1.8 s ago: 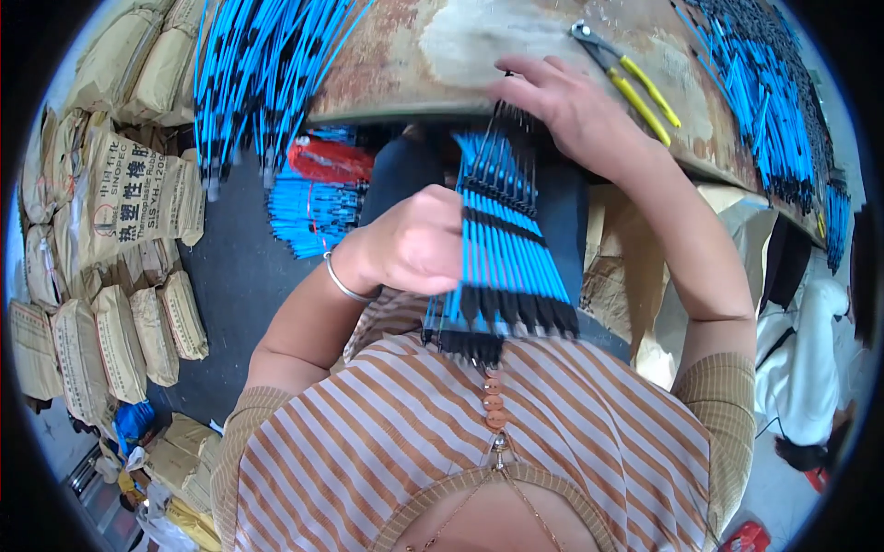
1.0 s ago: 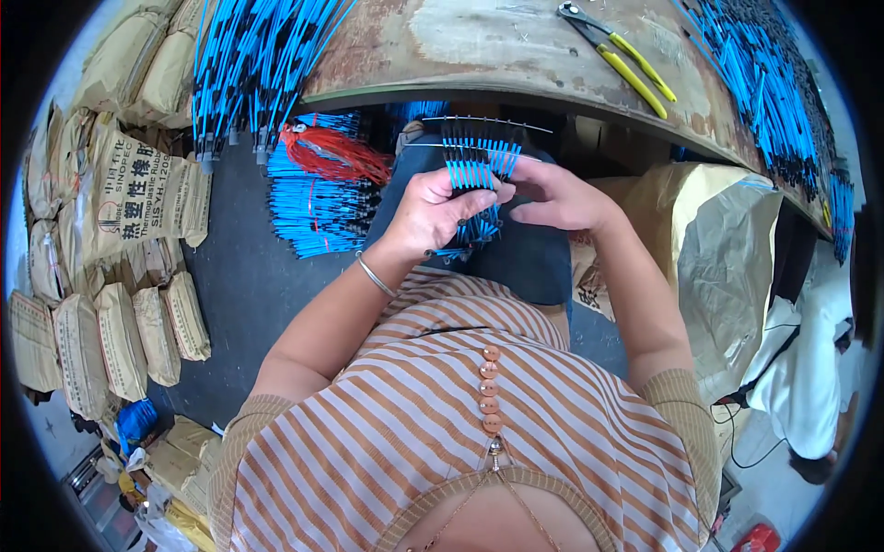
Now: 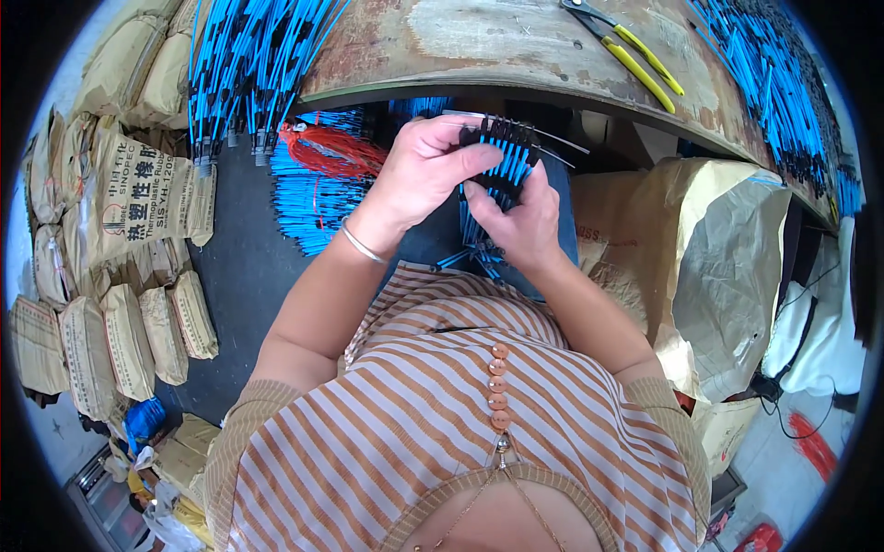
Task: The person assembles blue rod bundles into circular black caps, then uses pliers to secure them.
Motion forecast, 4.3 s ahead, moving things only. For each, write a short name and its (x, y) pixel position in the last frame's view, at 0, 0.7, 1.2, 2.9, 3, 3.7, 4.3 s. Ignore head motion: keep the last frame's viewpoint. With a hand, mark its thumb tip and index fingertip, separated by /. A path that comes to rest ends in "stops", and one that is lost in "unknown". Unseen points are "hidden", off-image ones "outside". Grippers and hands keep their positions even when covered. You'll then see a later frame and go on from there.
blue rod bundle with black joints: (492, 186) (478, 162) (536, 107) (459, 157) (457, 158) (456, 161) (452, 166)
left hand: (494, 156)/(504, 130) (429, 87)/(433, 88) unknown
right hand: (468, 188)/(498, 152) (462, 142)/(488, 119) (520, 94)/(538, 77) (439, 151)/(462, 126) (437, 151)/(459, 126) (429, 151)/(460, 124) (439, 147)/(455, 123)

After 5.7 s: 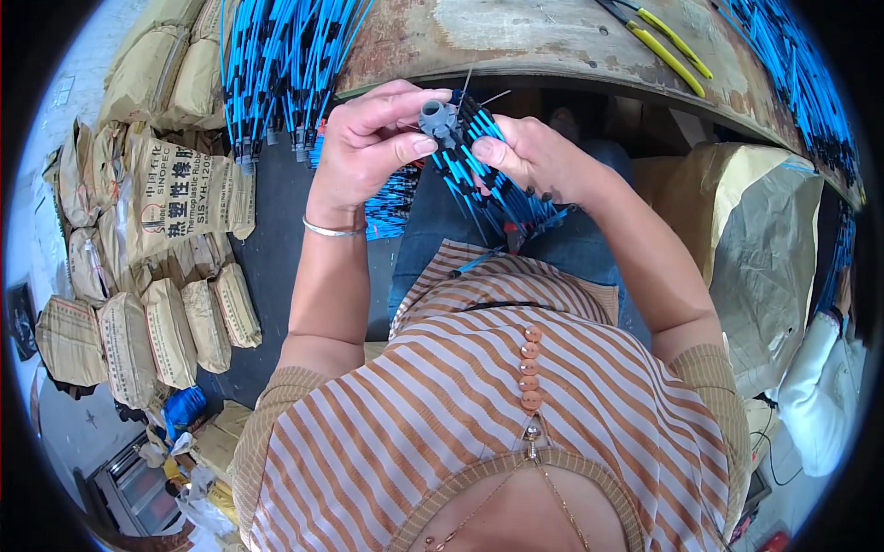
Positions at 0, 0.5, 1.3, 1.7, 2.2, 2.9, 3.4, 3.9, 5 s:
blue rod bundle with black joints: (486, 182) (494, 185) (481, 160) (473, 177) (481, 199) (463, 210) (442, 214) (469, 185) (415, 229)
round dark gray notched cap: (438, 119) (450, 115) (431, 84) (419, 105) (423, 137) (396, 152) (373, 149) (398, 116) (373, 142)
yellow-handled pliers: (653, 34) (653, 34) (653, 34) (653, 34) (653, 34) (653, 34) (653, 34) (638, 18) (590, 137)
left hand: (436, 147)/(446, 96) (445, 144)/(460, 92) (448, 105)/(429, 68) (430, 129)/(428, 93) (448, 147)/(447, 109) (444, 172)/(432, 131) (420, 135)/(418, 128) (452, 112)/(449, 116) (418, 147)/(406, 145)
right hand: (468, 145)/(481, 158) (477, 149)/(459, 157) (478, 126)/(488, 113) (458, 138)/(474, 139) (464, 157)/(477, 163) (462, 182)/(463, 171) (438, 180)/(440, 172) (642, 8)/outside (479, 183)/(487, 143)

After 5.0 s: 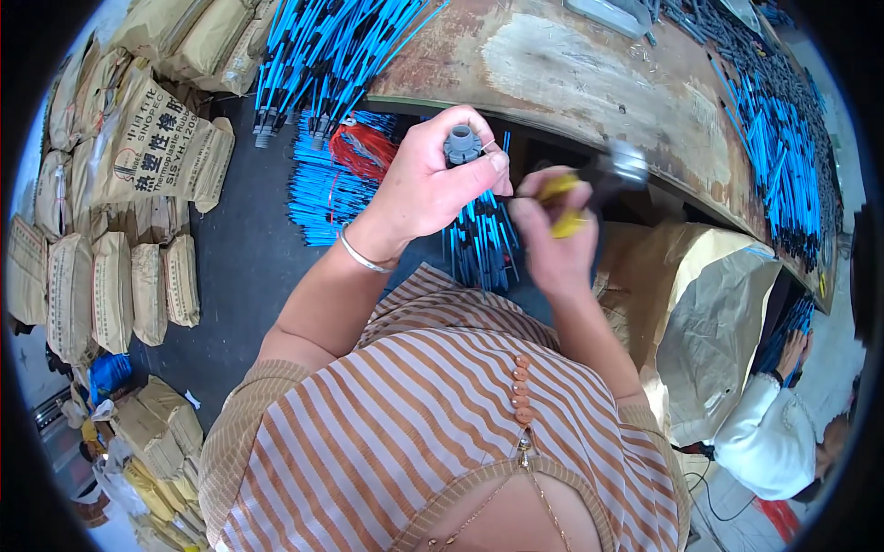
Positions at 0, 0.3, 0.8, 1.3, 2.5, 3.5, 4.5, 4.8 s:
blue rod bundle with black joints: (477, 228) (472, 233) (462, 248) (501, 270) (526, 253) (525, 235) (512, 256) (528, 256)
round dark gray notched cap: (463, 144) (472, 149) (466, 161) (536, 216) (554, 186) (536, 157) (543, 188) (547, 197)
yellow-handled pliers: (587, 190) (592, 187) (559, 181) (584, 284) (606, 235) (597, 217) (603, 248) (594, 269)
left hand: (502, 161)/(490, 157) (517, 180)/(505, 158) (523, 222)/(503, 170) (544, 278)/(561, 225) (578, 235)/(580, 204) (562, 206)/(570, 165) (557, 240)/(570, 197) (556, 258)/(576, 222)
right hand: (517, 206)/(533, 175) (569, 224)/(587, 157) (584, 198)/(551, 169) (609, 295)/(591, 235) (625, 298)/(618, 222) (611, 257)/(608, 238) (629, 280)/(618, 232) (604, 329)/(586, 273)

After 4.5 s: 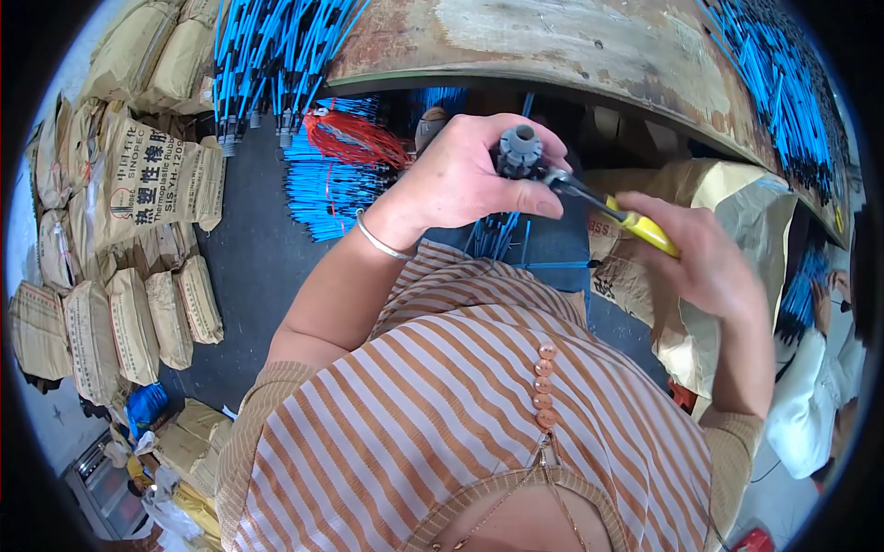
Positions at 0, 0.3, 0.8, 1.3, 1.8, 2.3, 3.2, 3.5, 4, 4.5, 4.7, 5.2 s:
blue rod bundle with black joints: (495, 232) (514, 230) (513, 234) (507, 241) (517, 239) (531, 238) (530, 192) (529, 217) (528, 208) (582, 236) (561, 252) (511, 233)
round dark gray notched cap: (519, 145) (527, 155) (519, 157) (513, 161) (522, 159) (526, 160) (503, 101) (482, 125) hidden hidden hidden hidden
yellow-handled pliers: (608, 207) (591, 235) (592, 227) (590, 238) (590, 216) (589, 223) (540, 143) (580, 109) (637, 62) stops
left hand: (547, 205)/(555, 151) (549, 227)/(568, 180) (543, 233)/(563, 182) (540, 234)/(555, 186) (551, 221)/(562, 181) (559, 218)/(562, 176) (551, 155)/(543, 119) (533, 158)/(524, 131) (312, 102)/(338, 108) (468, 173)/(480, 182) (486, 227)/(486, 158) (496, 253)/(504, 214)
right hand: (644, 241)/(623, 185) (619, 304)/(592, 238) (638, 305)/(609, 246) (627, 305)/(599, 235) (641, 266)/(619, 225) (644, 265)/(636, 233) (614, 204)/(615, 185) (666, 111)/(685, 99) (605, 262)/(648, 195) (585, 294)/(613, 239) (553, 282)/(567, 241) (571, 266)/(541, 156)

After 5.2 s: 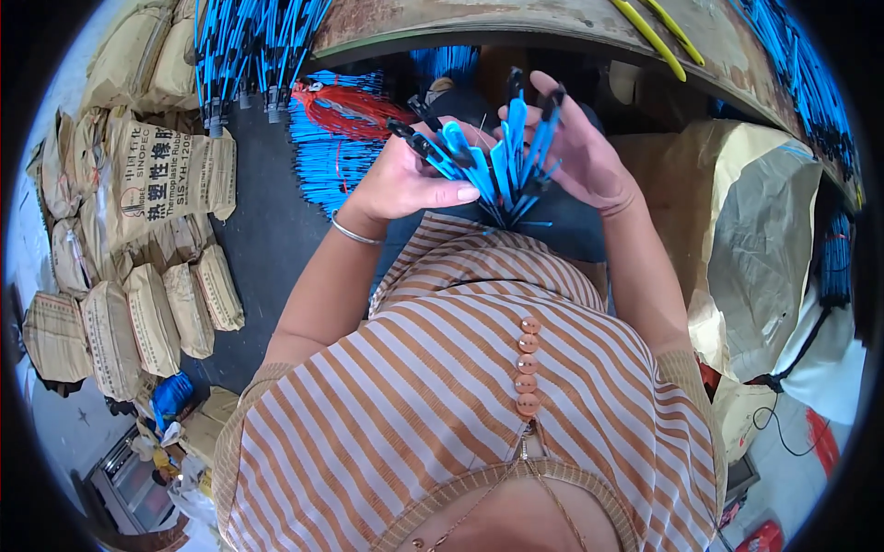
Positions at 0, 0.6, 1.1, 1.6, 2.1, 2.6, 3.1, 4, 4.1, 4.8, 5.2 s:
blue rod bundle with black joints: (495, 168) (510, 172) (501, 136) (535, 80) (572, 18) (512, 153) (506, 195) (524, 163) (510, 175) (487, 169) (495, 153)
gray tubular runner with slotted head: hidden hidden hidden hidden hidden (523, 44) (478, 21) outside (517, 71) (487, 146) (493, 128)
left hand: (479, 191)/(486, 150) (511, 181)/(512, 168) (509, 148)/(503, 128) unknown
right hand: (562, 196)/(521, 90) (518, 199)/(510, 169) (504, 168)/(510, 146) (546, 100)/(540, 77) (588, 38)/(577, 25) (533, 180)/(522, 151) (517, 211)/(505, 179) (533, 197)/(525, 163) (522, 200)/(515, 167) (496, 188)/(501, 157) (496, 172)/(506, 146)

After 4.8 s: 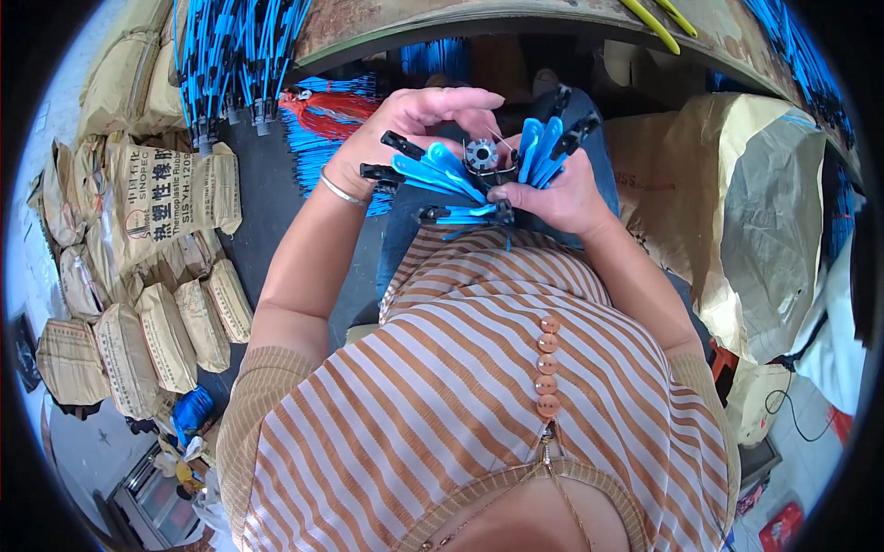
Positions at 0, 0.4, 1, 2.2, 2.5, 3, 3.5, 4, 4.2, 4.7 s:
blue rod bundle with black joints: (483, 179) (491, 160) (499, 137) (534, 130) (530, 133) (554, 178) (547, 175) (551, 176) (557, 186) (555, 192)
gray tubular runner with slotted head: (481, 153) (487, 131) (501, 108) (541, 110) (539, 120) (557, 158) (549, 145) (555, 149) (562, 163) (555, 169)
left hand: (467, 161)/(498, 112) (469, 142)/(489, 122) (465, 140)/(494, 104) (539, 137)/(541, 99) (543, 144)/(543, 113) (547, 179)/(556, 145) (540, 174)/(548, 135) (548, 169)/(558, 124) (553, 173)/(563, 130) (538, 138)/(564, 103)
right hand: (495, 199)/(499, 163) (494, 180)/(505, 149) (496, 159)/(511, 132) (529, 155)/(548, 105) (526, 160)/(544, 111) (579, 189)/(574, 163) (559, 175)/(563, 149) (567, 190)/(560, 136) (568, 193)/(558, 146) (560, 206)/(513, 141)

